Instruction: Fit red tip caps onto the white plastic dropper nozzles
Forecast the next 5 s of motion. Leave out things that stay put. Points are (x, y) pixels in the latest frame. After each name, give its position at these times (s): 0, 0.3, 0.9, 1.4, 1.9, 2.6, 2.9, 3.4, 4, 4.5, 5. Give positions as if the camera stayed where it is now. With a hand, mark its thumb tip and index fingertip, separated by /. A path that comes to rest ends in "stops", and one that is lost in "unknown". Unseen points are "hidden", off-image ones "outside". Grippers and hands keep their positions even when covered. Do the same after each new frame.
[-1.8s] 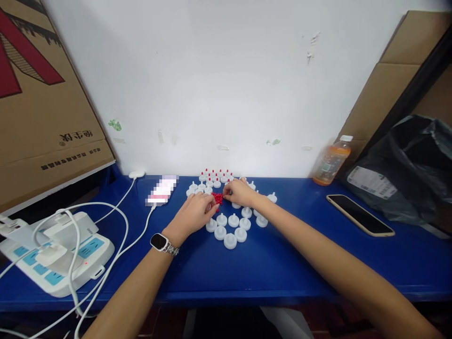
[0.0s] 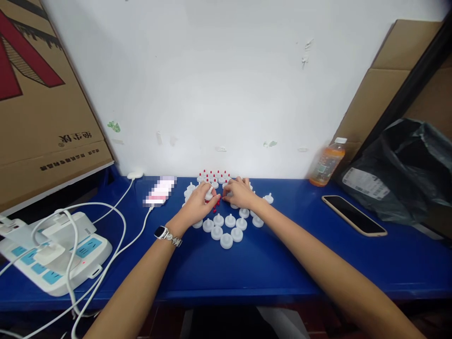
white dropper nozzle: (209, 194) (209, 195) (217, 201) (217, 198) (232, 181) (228, 183) hidden hidden hidden hidden hidden
white dropper nozzle: hidden hidden hidden hidden hidden hidden (232, 190) (210, 193) (207, 196) (211, 196) (218, 198)
small red tip cap: hidden (224, 187) (222, 192) (218, 191) (232, 174) (228, 176) hidden hidden hidden hidden hidden
left hand: (219, 195)/(215, 197) (216, 196)/(215, 195) (218, 206)/(222, 187) (223, 203)/(223, 181) (224, 199)/(223, 187) (220, 200)/(216, 203) (221, 200)/(219, 202) (215, 195)/(213, 197) (210, 198)/(211, 198) (217, 199)/(216, 196) (224, 203)/(225, 192)
right hand: (224, 198)/(226, 198) (223, 190)/(225, 191) (221, 191)/(224, 194) (218, 191)/(221, 196) (234, 177)/(232, 178) (228, 179)/(228, 178) (235, 187)/(234, 189) (220, 192)/(218, 195) (216, 204)/(220, 203) (223, 188)/(222, 185) (222, 188)/(229, 190)

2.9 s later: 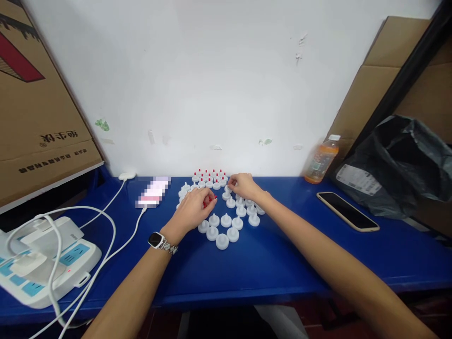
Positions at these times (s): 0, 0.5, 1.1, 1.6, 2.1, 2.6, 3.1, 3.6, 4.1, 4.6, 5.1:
white dropper nozzle: (228, 189) (205, 193) (202, 196) (206, 196) (213, 198) (215, 196) (225, 181) (224, 186) hidden hidden hidden
white dropper nozzle: (214, 219) (214, 219) (214, 219) (214, 219) (214, 219) (214, 219) (214, 219) (214, 221) (204, 198) (203, 196) (208, 198)
small red tip cap: hidden hidden hidden (219, 186) (216, 188) (214, 189) (227, 174) (224, 179) hidden hidden hidden
left hand: (216, 200)/(214, 202) (210, 195)/(208, 197) (205, 198)/(206, 198) (212, 199)/(212, 195) (219, 203)/(220, 191) (221, 202)/(220, 182) (219, 198)/(215, 183) (218, 215)/(213, 217) (204, 191)/(203, 193) (215, 197)/(209, 193) (215, 203)/(215, 191)
right hand: (231, 186)/(230, 188) (215, 191)/(213, 195) (212, 204)/(215, 203) (218, 188)/(217, 185) (216, 188)/(224, 189) (213, 189)/(220, 193) (228, 176)/(229, 175) (227, 183)/(224, 182) (216, 200)/(217, 197) (214, 190)/(215, 192) (210, 191)/(214, 195)

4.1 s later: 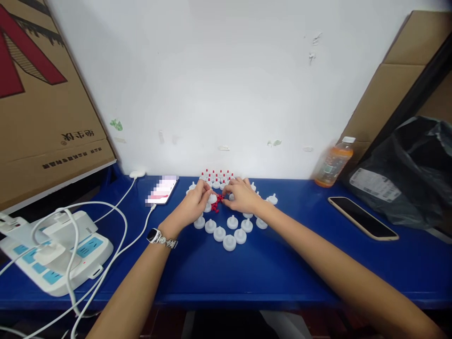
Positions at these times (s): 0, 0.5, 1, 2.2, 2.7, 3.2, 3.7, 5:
white dropper nozzle: (212, 198) (211, 196) (216, 198) (219, 187) (219, 188) (219, 188) (219, 188) hidden
white dropper nozzle: (232, 222) (232, 222) (232, 222) (232, 222) (232, 222) (235, 219) (205, 198) (215, 200)
small red tip cap: (222, 198) (220, 189) (217, 191) (218, 180) (218, 182) (218, 182) (218, 182) hidden
small red tip cap: hidden hidden hidden hidden hidden hidden (221, 202) (223, 189)
left hand: (212, 190)/(211, 193) (222, 197)/(216, 193) (223, 203)/(222, 191) (215, 211)/(212, 213) (217, 207)/(215, 209) (222, 209)/(218, 208) (215, 194)/(212, 204) (223, 203)/(221, 203)
right hand: (223, 200)/(225, 198) (222, 191)/(223, 192) (218, 191)/(222, 195) (219, 183)/(219, 184) (225, 217)/(228, 215) (231, 214)/(234, 215) (223, 205)/(220, 205) (224, 189)/(226, 189)

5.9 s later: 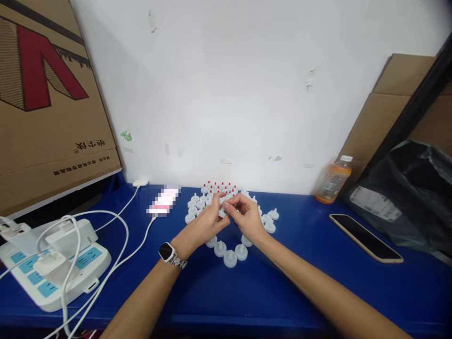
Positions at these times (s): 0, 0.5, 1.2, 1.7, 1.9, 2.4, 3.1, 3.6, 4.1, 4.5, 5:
white dropper nozzle: (222, 210) (230, 191) hidden hidden hidden hidden hidden hidden hidden hidden hidden
white dropper nozzle: hidden hidden (236, 210) (213, 211) (208, 208) (216, 207) (224, 206) (234, 203) hidden hidden hidden
white dropper nozzle: hidden hidden hidden hidden hidden hidden hidden hidden (235, 208) (225, 210) (210, 207)
small red tip cap: (224, 204) (232, 185) hidden hidden hidden hidden hidden hidden hidden hidden hidden
left hand: (229, 217)/(229, 196) (221, 210)/(218, 213) (224, 221)/(219, 222) (221, 215)/(218, 218) (216, 207)/(212, 215) (221, 214)/(219, 212) (229, 212)/(228, 196) (227, 211)/(226, 196) (223, 211)/(222, 209) (228, 217)/(227, 207) (216, 210)/(215, 204)
right hand: (225, 204)/(228, 207) (235, 188)/(237, 188) (234, 206)/(235, 205) (223, 213)/(220, 211) (221, 227)/(221, 226) (231, 200)/(232, 202) (230, 197)/(232, 206) (237, 199)/(240, 198) (235, 205)/(235, 203) (231, 207)/(231, 210) (225, 215)/(224, 215)

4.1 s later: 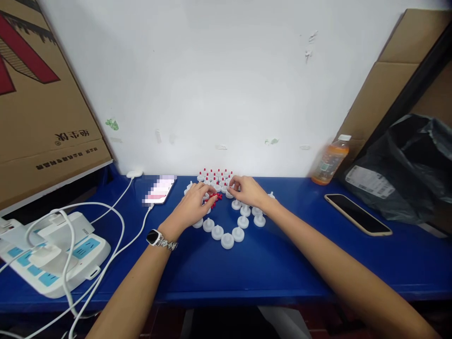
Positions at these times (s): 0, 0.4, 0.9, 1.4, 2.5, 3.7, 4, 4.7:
white dropper nozzle: (230, 193) (220, 196) (205, 193) (206, 193) (219, 192) (232, 197) stops
small red tip cap: hidden hidden hidden (220, 196) (222, 186) (230, 193) (232, 191) hidden
left hand: (217, 196)/(217, 195) (222, 202)/(221, 193) (210, 196)/(209, 191) (212, 195)/(212, 197) (224, 198)/(228, 188) (223, 209)/(218, 210) (219, 206)/(216, 208) (222, 204)/(217, 208)
right hand: (230, 190)/(230, 188) (225, 192)/(225, 195) (220, 201)/(220, 201) (222, 198)/(222, 199) (225, 189)/(226, 186) (231, 196)/(230, 196) (233, 195)/(233, 192) (238, 201)/(235, 198)

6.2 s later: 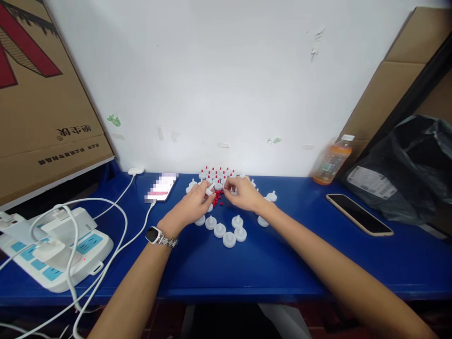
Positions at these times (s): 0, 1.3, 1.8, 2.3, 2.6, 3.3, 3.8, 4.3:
white dropper nozzle: (210, 190) (218, 194) (223, 192) (228, 195) hidden hidden hidden hidden
white dropper nozzle: (237, 221) (237, 221) (237, 221) (237, 221) (237, 221) (219, 194) (200, 192) (206, 191)
small red tip cap: hidden hidden hidden hidden hidden hidden (209, 212) (222, 195)
left hand: (215, 194)/(211, 194) (221, 196)/(225, 197) (229, 204)/(225, 190) (216, 194)/(214, 194) (208, 192)/(211, 193) (224, 202)/(224, 191) (206, 196)/(207, 188) (213, 194)/(213, 186)
right hand: (226, 191)/(225, 192) (218, 189)/(222, 195) (231, 191)/(227, 192) (228, 191)/(227, 193) (229, 188)/(227, 185) (221, 188)/(222, 186) (215, 214)/(210, 214) (223, 198)/(224, 198)

